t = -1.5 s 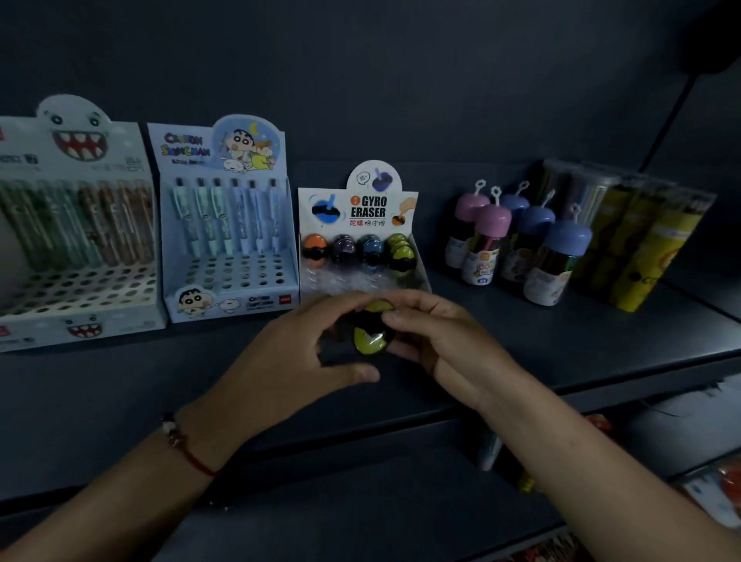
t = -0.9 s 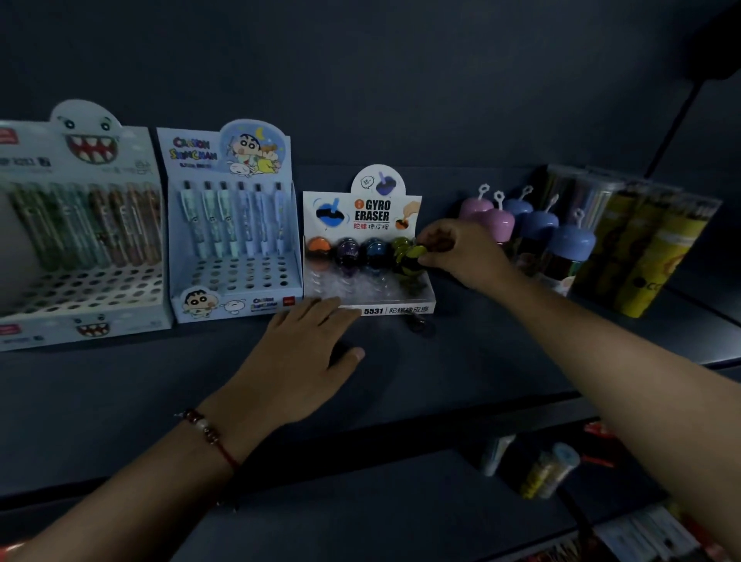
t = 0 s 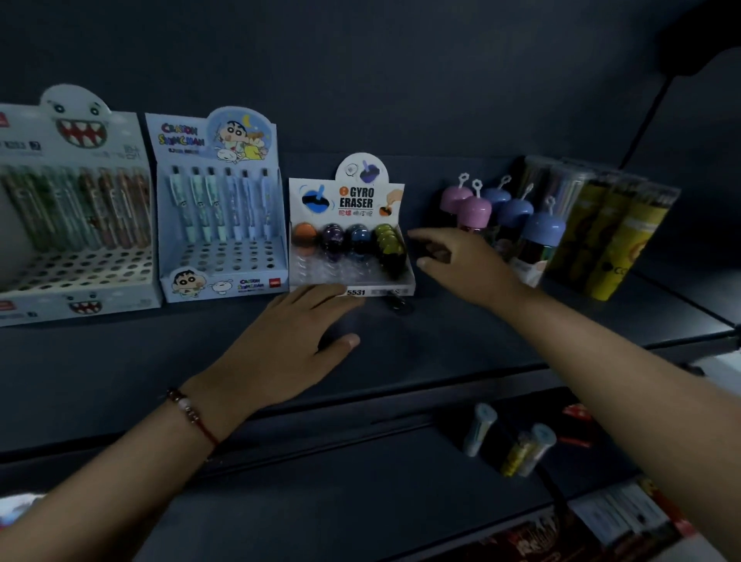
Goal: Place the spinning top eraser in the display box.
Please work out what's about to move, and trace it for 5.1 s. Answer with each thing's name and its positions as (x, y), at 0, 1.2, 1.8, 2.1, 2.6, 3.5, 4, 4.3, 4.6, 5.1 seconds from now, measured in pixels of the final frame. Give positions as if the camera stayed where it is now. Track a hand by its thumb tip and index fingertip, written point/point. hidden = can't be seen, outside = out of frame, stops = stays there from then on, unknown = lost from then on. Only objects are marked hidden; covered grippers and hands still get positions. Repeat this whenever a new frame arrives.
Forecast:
yellow and black spinning top eraser: hidden outside outside outside outside hidden hidden hidden outside (725, 407)
yellow and black spinning top eraser with white sticker: hidden outside outside outside outside hidden hidden hidden outside (533, 364)

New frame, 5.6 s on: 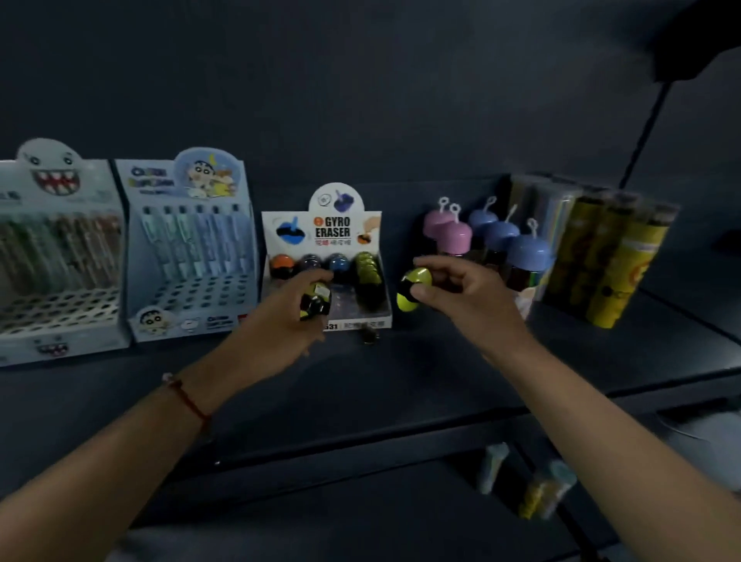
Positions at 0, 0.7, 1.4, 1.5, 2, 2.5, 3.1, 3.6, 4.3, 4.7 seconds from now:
yellow and black spinning top eraser: (413, 290) (371, 294) stops
yellow and black spinning top eraser with white sticker: (315, 301) (302, 291) (305, 289) (308, 289) (317, 286) (333, 296) (339, 304) (380, 286) (368, 302) (374, 302)
small clear plastic cap: (369, 335) (369, 335) (369, 335) (372, 332) (357, 319) (351, 308) hidden hidden hidden hidden
left hand: (325, 318)/(335, 272) (317, 304)/(315, 249) (315, 285)/(315, 263) (305, 281)/(314, 263) (314, 288)/(314, 265) (333, 302)/(330, 276) (337, 308)/(346, 262) (344, 345)/(357, 318) (341, 352)/(352, 335) (399, 414)/(421, 383)
right hand: (414, 291)/(414, 262) (370, 294)/(368, 273) (377, 299)/(372, 295) (358, 328)/(364, 321) (344, 329)/(347, 312) (345, 305)/(353, 294) (344, 308)/(347, 278) (386, 289)/(383, 273) (377, 306)/(374, 291) (442, 353)/(435, 311)

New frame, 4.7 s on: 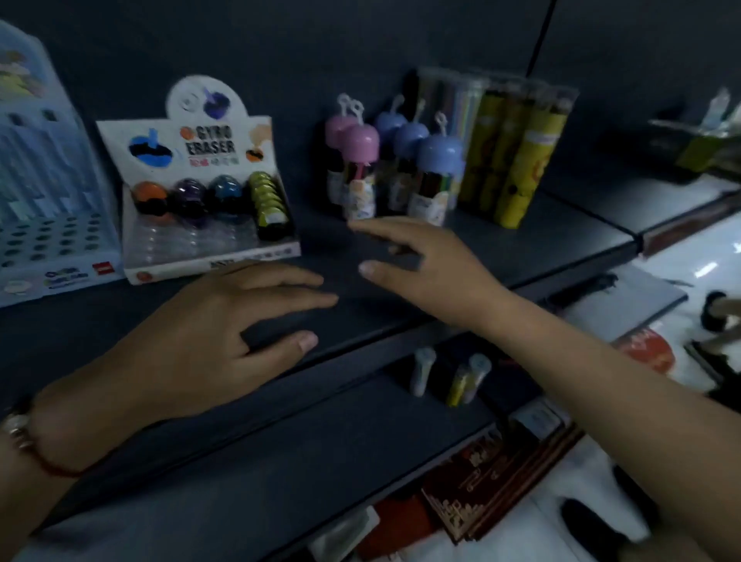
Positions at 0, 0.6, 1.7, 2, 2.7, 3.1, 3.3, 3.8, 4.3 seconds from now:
orange and black spinning top eraser: hidden hidden outside outside outside hidden hidden outside (530, 483)
left hand: (317, 335)/(340, 299) outside outside outside outside outside unknown
right hand: (363, 265)/(350, 219) outside outside outside outside unknown

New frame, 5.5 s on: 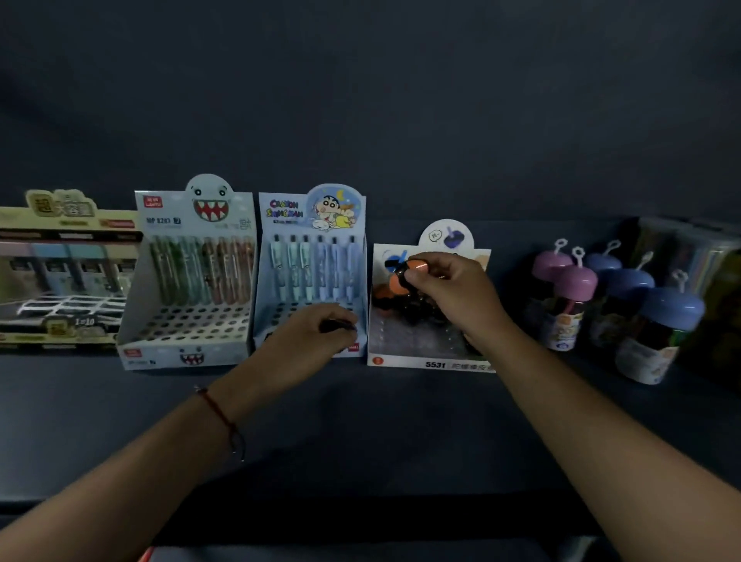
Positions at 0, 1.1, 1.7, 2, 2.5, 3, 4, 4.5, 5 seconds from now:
orange and black spinning top eraser: (408, 277) (392, 301) (386, 301) stops
purple spinning top eraser: (335, 328) (314, 300) (327, 305) (353, 322) (376, 332) (386, 331) (419, 302) (414, 307) (413, 307)
left hand: (357, 329)/(364, 319) (324, 295)/(329, 276) (343, 307)/(338, 280) (365, 330)/(362, 301) (379, 351)/(383, 303) (367, 326)/(386, 329) (376, 381)/(394, 348) (378, 381)/(392, 347) (407, 405)/(432, 368)
right hand: (409, 271)/(406, 261) (387, 298)/(387, 291) (390, 287)/(383, 271) (378, 331)/(370, 309) (391, 328)/(383, 318) (390, 329)/(387, 317) (417, 305)/(417, 291) (415, 312)/(417, 297) (477, 393)/(472, 338)

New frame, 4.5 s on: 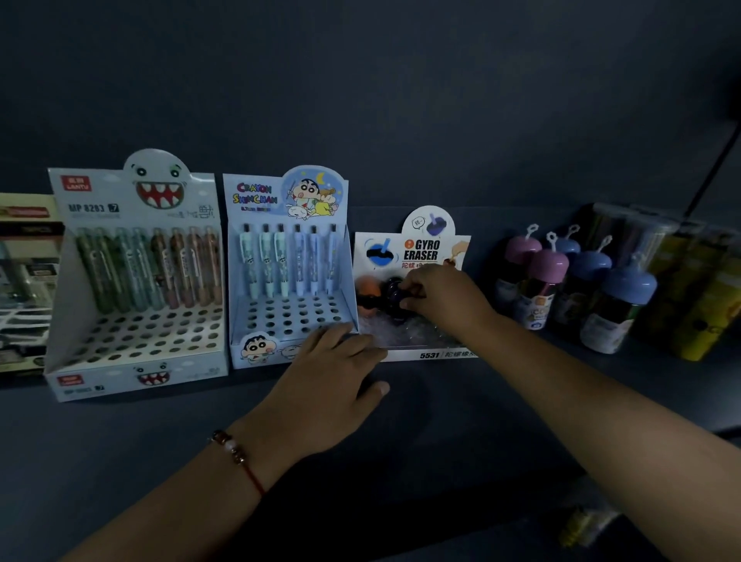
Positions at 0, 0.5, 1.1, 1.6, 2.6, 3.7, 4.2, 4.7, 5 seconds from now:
purple spinning top eraser: hidden hidden hidden hidden outside hidden outside outside (670, 447)
left hand: (389, 383)/(389, 343) (429, 406)/(449, 365) unknown
right hand: (402, 304)/(402, 288) (492, 385)/(480, 329) unknown

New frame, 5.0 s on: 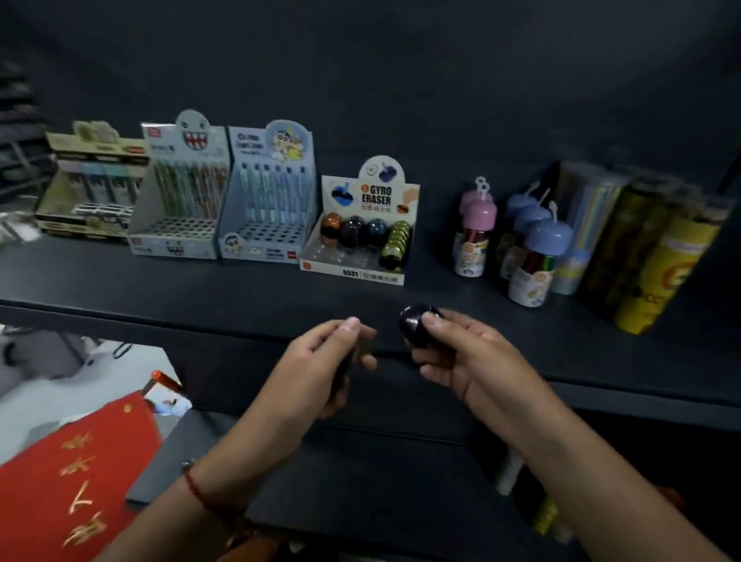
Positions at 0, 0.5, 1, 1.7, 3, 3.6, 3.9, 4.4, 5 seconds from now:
purple spinning top eraser: (421, 327) (371, 217) (364, 188) (350, 214) hidden (335, 230) stops
purple spinning top eraser: (343, 369) (269, 259) (275, 219) (271, 214) (291, 212) (341, 209) (328, 225) (335, 240) (317, 236)
left hand: (354, 318)/(376, 333) (284, 227)/(299, 230) (296, 213)/(303, 226) (294, 213)/(290, 212) (293, 220)/(306, 205) (306, 266)/(323, 247) (308, 279)/(325, 262) (308, 276)/(326, 257) (309, 280)/(330, 263)
right hand: (420, 319)/(412, 317) (368, 214)/(367, 204) (356, 189)/(362, 173) (346, 216)/(345, 196) (304, 222)/(305, 204) (353, 213)/(356, 199) (339, 225)/(338, 209) (342, 244)/(344, 226) (339, 255)/(343, 233)

